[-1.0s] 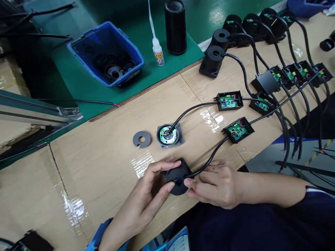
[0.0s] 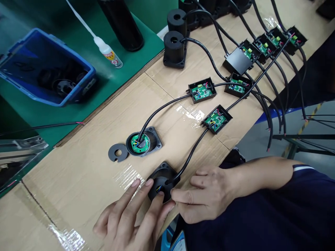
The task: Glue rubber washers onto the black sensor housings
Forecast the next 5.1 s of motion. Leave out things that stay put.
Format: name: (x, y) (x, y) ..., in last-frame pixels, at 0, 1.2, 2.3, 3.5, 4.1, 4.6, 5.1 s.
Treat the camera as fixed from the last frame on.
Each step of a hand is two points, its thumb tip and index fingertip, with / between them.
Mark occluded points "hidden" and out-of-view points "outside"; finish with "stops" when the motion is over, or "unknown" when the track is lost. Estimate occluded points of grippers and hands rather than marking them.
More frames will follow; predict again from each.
black sensor housing with cable and circuit box: (163, 181) (162, 175) (162, 180) stops
black sensor housing with cable and circuit box: (144, 143) (144, 143) (140, 143) (136, 139) stops
dark notched rubber washer: (161, 191) (160, 184) (161, 191) stops
dark notched rubber washer: (118, 153) (118, 153) (118, 153) (132, 155) (108, 160) (110, 162) (141, 148)
left hand: (162, 200)/(163, 195) (165, 193)/(174, 188) (144, 154)/(139, 145) (120, 161)/(109, 138) (115, 152)/(99, 151) (104, 169)/(108, 164) (137, 157)/(125, 131)
right hand: (182, 209)/(182, 204) (170, 184)/(171, 175) (138, 136)/(147, 135) (143, 130)/(148, 130) stops

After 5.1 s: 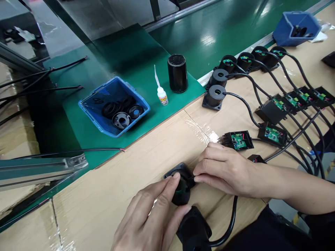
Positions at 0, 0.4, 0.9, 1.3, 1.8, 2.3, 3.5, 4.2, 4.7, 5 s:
black sensor housing with cable and circuit box: (179, 181) (181, 178) (183, 179) (182, 184) (183, 184) (181, 189) (188, 189) (190, 188) (184, 183) (185, 181)
dark notched rubber washer: (181, 190) (180, 183) (181, 184) (179, 185) (179, 185) (178, 189) stops
left hand: (183, 206)/(179, 178) (183, 197)/(178, 173) (185, 200)/(183, 176) (178, 196)/(175, 178) (186, 172)/(183, 159) (175, 194)/(175, 166) (176, 191)/(186, 176) (176, 191)/(186, 172) (171, 195)/(183, 195) (170, 193)/(181, 195)
right hand: (196, 179)/(196, 177) (197, 177)/(197, 176) (190, 202)/(189, 190) (193, 201)/(190, 189) (193, 202)/(191, 188) (192, 199)/(190, 188) (195, 214)/(187, 191) (201, 204)/(192, 194) (215, 217)/(202, 205) (213, 241)/(204, 212)

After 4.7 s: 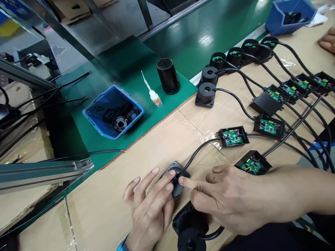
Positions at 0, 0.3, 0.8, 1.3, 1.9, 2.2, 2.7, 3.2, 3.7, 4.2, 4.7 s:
black sensor housing with cable and circuit box: (176, 178) (176, 176) (177, 175) (178, 175) (178, 176) (176, 175) (176, 175) (178, 175) (179, 181) (181, 181) (181, 185)
left hand: (166, 191)/(174, 189) (164, 189)/(174, 189) (178, 187)/(177, 187) (176, 189)/(175, 190) (178, 190)/(179, 192) (176, 189)/(178, 194) (175, 190)/(177, 186) (176, 192)/(180, 191) (177, 190)/(182, 185) (179, 192)/(184, 184) (180, 193)/(184, 185)
right hand: (206, 210)/(194, 199) (202, 232)/(196, 205) (204, 222)/(194, 204) (203, 223)/(199, 203) (204, 215)/(200, 202) (199, 203)/(197, 193) (199, 204)/(194, 192) (189, 177)/(186, 159) (182, 178)/(180, 172) outside/(219, 239) outside

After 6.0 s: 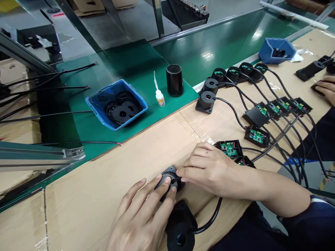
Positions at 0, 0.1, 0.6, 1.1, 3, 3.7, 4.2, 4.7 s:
black sensor housing with cable and circuit box: (171, 180) (171, 179) (171, 179) (171, 180) (170, 178) (175, 187) (177, 189) (177, 191)
dark notched rubber washer: (169, 184) (168, 183) (168, 183) (167, 184) (168, 182) (171, 189) stops
left hand: (167, 205)/(178, 189) (165, 205)/(177, 190) (162, 210)/(176, 192) (169, 202)/(176, 190) (162, 207)/(175, 188) (167, 202)/(175, 191) stops
right hand: (184, 175)/(181, 176) (185, 174)/(181, 176) (184, 173)/(182, 175) (186, 174)/(182, 177) (205, 211)/(202, 208) outside outside/(199, 245) (193, 248)/(186, 242)

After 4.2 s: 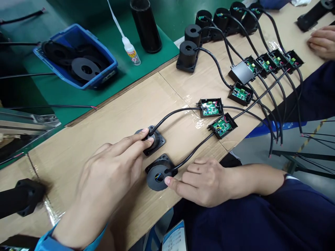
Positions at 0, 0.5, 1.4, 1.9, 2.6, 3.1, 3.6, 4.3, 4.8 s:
black sensor housing with cable and circuit box: (160, 169) (160, 169) (160, 169) (160, 172) (208, 76) (178, 72) (182, 76) stops
black sensor housing with cable and circuit box: (152, 140) (152, 142) (152, 141) (154, 142) (153, 145) (151, 143) (153, 144) (149, 135) (147, 133)
dark notched rubber washer: (159, 177) (159, 177) (159, 177) (159, 179) (215, 58) (178, 65) (183, 68) stops
right hand: (177, 184)/(172, 180) (167, 182)/(161, 179) (178, 175)/(173, 161) (172, 189)/(165, 168) (217, 95)/(225, 62) (177, 76)/(181, 65) (170, 117)/(173, 99) (159, 126)/(158, 127) (160, 124)/(163, 129)

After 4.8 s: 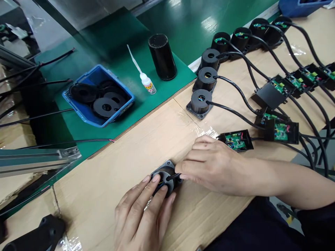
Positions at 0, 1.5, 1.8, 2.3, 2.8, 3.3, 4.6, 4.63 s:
black sensor housing with cable and circuit box: (166, 177) (164, 182) (164, 182) (157, 187) (158, 192) (159, 192) (166, 191) (166, 192)
dark notched rubber washer: (163, 182) (161, 190) (159, 187) (156, 191) (157, 194) (157, 193) (166, 192) (166, 193)
left hand: (165, 192)/(166, 188) (168, 193)/(158, 191) (167, 192)/(155, 191) (149, 197)/(144, 171) (151, 199)/(146, 175) (146, 198)/(146, 174) (176, 196)/(167, 169) (176, 199)/(165, 169)
right hand: (181, 170)/(184, 173) (183, 183)/(184, 184) (183, 181)/(184, 183) (182, 196)/(166, 197) (180, 204)/(161, 203) (175, 193)/(169, 188) (178, 197)/(174, 188) (177, 200)/(172, 190)

